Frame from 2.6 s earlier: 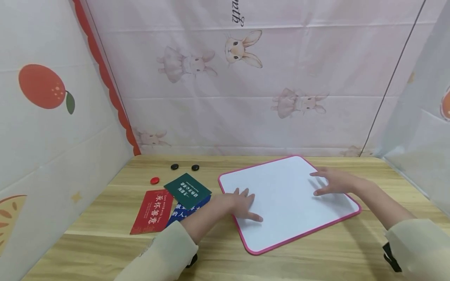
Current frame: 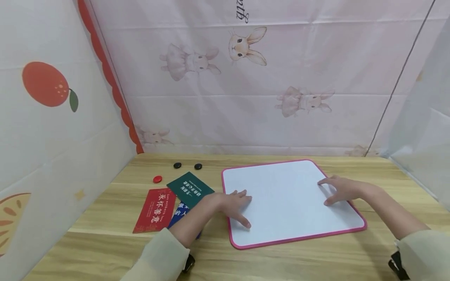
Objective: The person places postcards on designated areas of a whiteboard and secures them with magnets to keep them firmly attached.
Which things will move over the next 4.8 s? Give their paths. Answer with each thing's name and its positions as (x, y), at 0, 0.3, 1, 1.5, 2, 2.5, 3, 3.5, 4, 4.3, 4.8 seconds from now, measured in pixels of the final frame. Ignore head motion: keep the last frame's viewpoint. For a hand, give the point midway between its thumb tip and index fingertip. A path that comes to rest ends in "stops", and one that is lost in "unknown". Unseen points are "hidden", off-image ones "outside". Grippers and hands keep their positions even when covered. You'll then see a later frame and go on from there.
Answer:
right hand: (317, 195) (318, 195) (316, 197) (315, 200) (314, 202) (313, 203) (312, 200) (310, 201) (310, 202) (310, 201) (304, 193)

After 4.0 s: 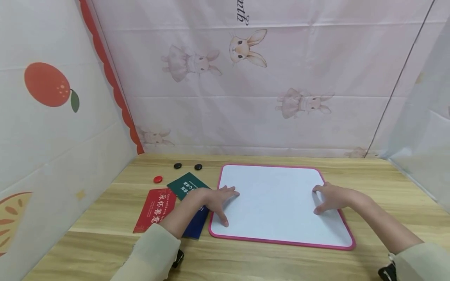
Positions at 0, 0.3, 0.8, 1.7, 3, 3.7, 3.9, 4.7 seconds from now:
right hand: (310, 202) (309, 201) (304, 194) (317, 198) (316, 193) stops

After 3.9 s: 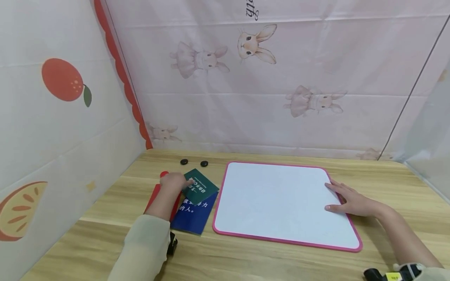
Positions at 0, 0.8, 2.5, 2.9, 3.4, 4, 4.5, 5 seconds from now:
green postcard: (198, 187) (198, 186) (194, 188) (192, 186) (193, 186) (197, 184) (205, 180) (213, 177)
left hand: (183, 184) (186, 185) (185, 182) (177, 181) (178, 178) (181, 177) (189, 172) (197, 169)

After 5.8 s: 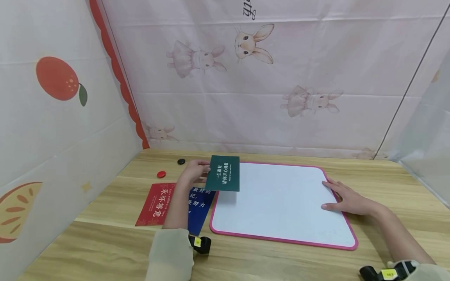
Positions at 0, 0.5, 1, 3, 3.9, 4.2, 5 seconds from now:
green postcard: (224, 173) (229, 171) (238, 174) (239, 187) stops
left hand: (207, 165) (213, 164) (221, 165) (223, 177) stops

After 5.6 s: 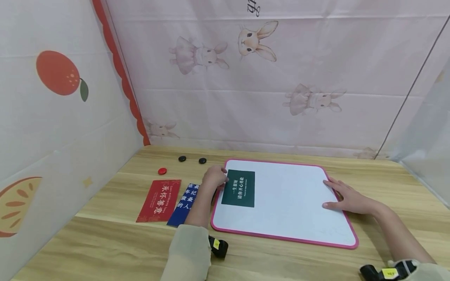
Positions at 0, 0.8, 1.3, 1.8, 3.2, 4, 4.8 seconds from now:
black round magnet: (202, 161) (202, 161) (202, 161) (202, 161) (205, 161) (209, 158) (214, 159)
left hand: (224, 175) (220, 159) (207, 158) (199, 159) (201, 159) (206, 158) (211, 159)

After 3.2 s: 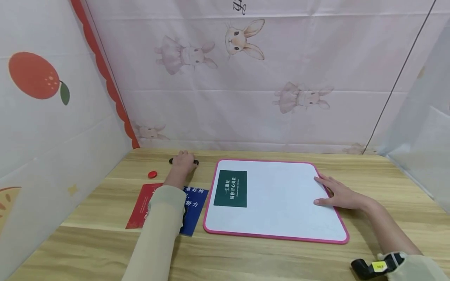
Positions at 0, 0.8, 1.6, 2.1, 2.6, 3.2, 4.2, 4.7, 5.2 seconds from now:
black round magnet: (195, 162) (199, 159) (204, 160) (209, 160) (213, 160) (217, 160) (224, 162) (228, 166) (232, 168)
left hand: (192, 161) (197, 159) (202, 160) (206, 161) (211, 161) (215, 161) (222, 163) (226, 166) (230, 168)

